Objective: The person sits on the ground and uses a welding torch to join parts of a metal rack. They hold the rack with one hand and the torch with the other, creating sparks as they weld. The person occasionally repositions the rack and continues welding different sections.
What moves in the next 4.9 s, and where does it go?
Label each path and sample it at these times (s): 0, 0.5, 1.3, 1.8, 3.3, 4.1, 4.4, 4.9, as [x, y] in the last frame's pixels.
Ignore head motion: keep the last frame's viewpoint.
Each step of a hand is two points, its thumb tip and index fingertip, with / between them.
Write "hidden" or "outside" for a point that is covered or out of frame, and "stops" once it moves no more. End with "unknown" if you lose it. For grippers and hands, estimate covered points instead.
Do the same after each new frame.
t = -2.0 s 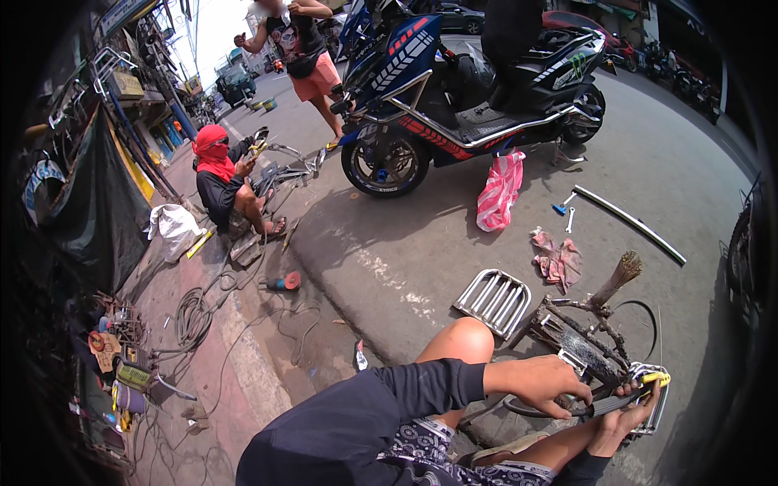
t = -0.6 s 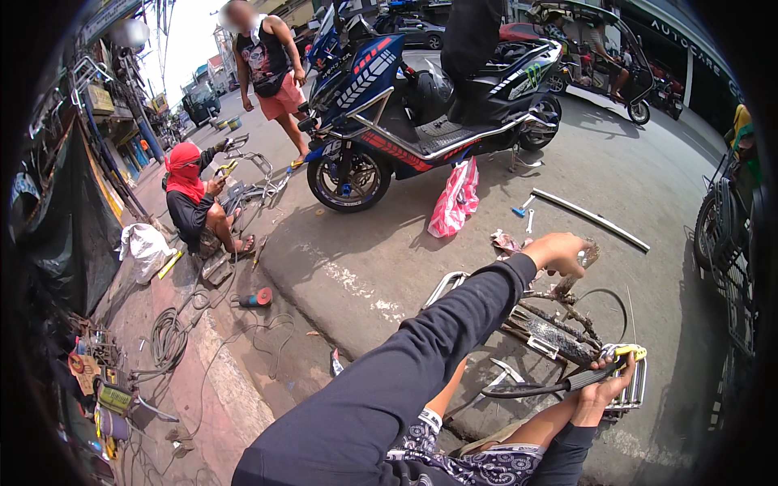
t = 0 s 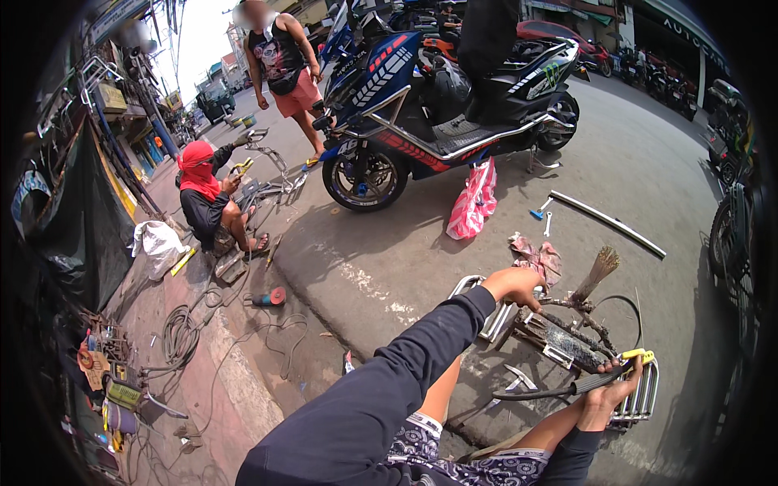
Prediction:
yellow and black welding electrode holder: [615, 371] [622, 379] [628, 392] [602, 377] [626, 397] [621, 389] [633, 404] [626, 391]
small green vape device with sticker: [539, 292] [548, 302] [562, 307] [547, 278] hidden [530, 383] [527, 379] [523, 371]
left hand: [535, 315]/[538, 290] [543, 324]/[550, 299] [552, 331]/[563, 303] [548, 298]/[552, 272] [509, 390]/[530, 376] [512, 396]/[536, 385] [513, 401]/[536, 390] [520, 402]/[543, 390]
right hand: [643, 356]/[629, 354] [648, 367]/[637, 361] [653, 371]/[638, 376] [623, 356]/[616, 363] [656, 382]/[642, 384] [655, 378]/[633, 380] [665, 389]/[646, 392] [657, 378]/[639, 379]

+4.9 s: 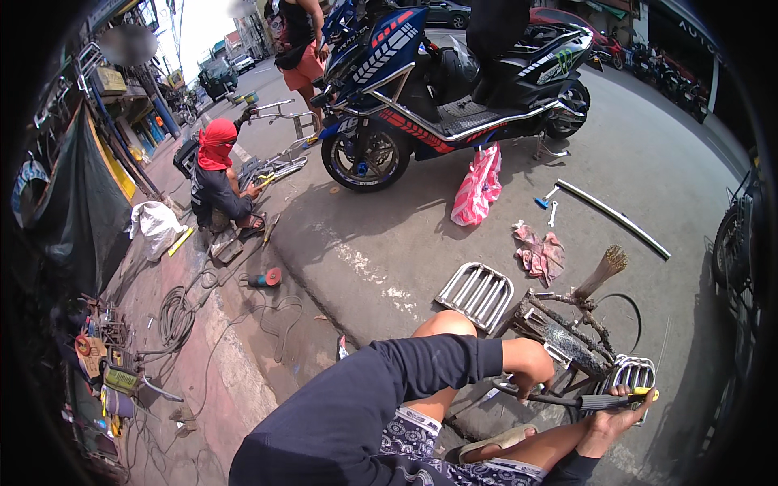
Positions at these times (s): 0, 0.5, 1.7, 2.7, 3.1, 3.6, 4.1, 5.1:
yellow and black welding electrode holder: [622, 400] [619, 399] [617, 402] [610, 381] [616, 393] [621, 396] [624, 411] [645, 399]
small green vape device with sticker: [520, 371] [517, 362] [643, 272] [588, 338] [558, 365] [567, 376] [576, 424] [570, 462]
left hand: [514, 402]/[539, 390] [506, 380]/[535, 365] [642, 290]/[656, 243] [558, 353]/[584, 331] [546, 379]/[562, 360] [566, 395]/[564, 379] [568, 438]/[583, 423] [590, 450]/outside
right hand: [655, 389]/[637, 388] [650, 389]/[634, 387] [651, 391]/[635, 390] [640, 365]/[630, 367] [645, 380]/[630, 383] [649, 387]/[633, 388] [653, 403]/[636, 405] [651, 383]/[636, 388]

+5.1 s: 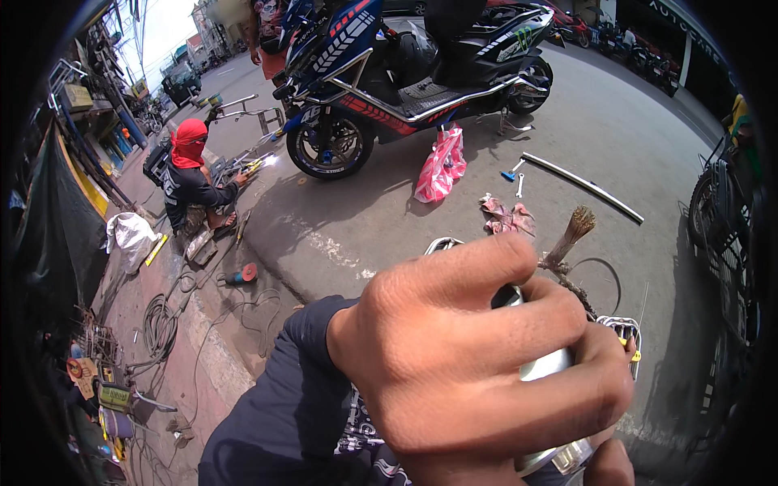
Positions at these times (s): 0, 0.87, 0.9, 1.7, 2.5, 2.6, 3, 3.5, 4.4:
yellow and black welding electrode holder: [632, 352] [604, 349] [603, 346] [614, 365] [580, 330] [575, 316] stops
small green vape device with sticker: [547, 383] [457, 370] [460, 408] outside [514, 311] [504, 318] [502, 321] [491, 318] [489, 309]
left hand: [572, 379]/[607, 395] [488, 319]/[478, 297] [503, 367]/[494, 340] [575, 458]/[563, 454] [530, 327]/[525, 314] [520, 332]/[516, 320] [516, 334]/[514, 322] [510, 333]/[504, 323] [500, 309]/[492, 312]
right hand: [636, 336]/[621, 343] [634, 334]/[620, 339] [631, 331]/[616, 336] [641, 347]/[627, 352] [598, 303]/[592, 305] [596, 290]/[590, 294] [585, 287]/[593, 299] [594, 286]/[605, 278] [592, 19]/[589, 21]

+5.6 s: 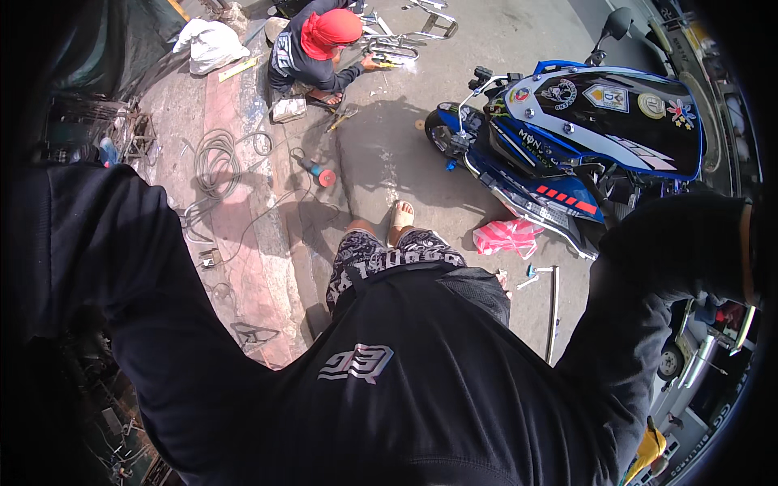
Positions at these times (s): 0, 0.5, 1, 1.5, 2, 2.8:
small green vape device with sticker: hidden hidden hidden hidden outside [355, 49]

